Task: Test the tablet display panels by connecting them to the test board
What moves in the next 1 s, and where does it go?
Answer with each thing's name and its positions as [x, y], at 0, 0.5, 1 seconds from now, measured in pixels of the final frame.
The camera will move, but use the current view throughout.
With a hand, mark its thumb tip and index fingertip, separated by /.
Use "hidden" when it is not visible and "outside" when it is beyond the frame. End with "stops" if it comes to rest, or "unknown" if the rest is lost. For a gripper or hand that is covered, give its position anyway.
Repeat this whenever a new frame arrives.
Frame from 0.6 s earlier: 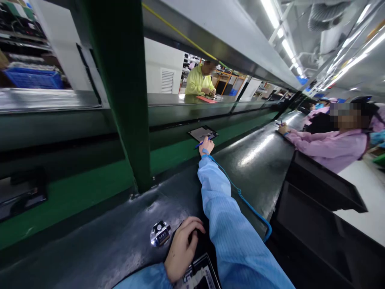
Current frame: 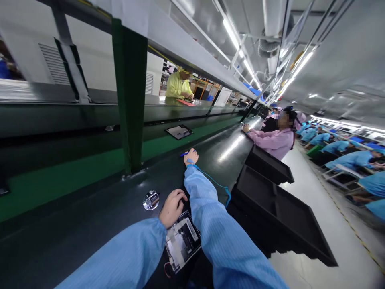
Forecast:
left hand: [181, 202]/[187, 203] [181, 204]/[189, 191] [196, 224]/[210, 203]

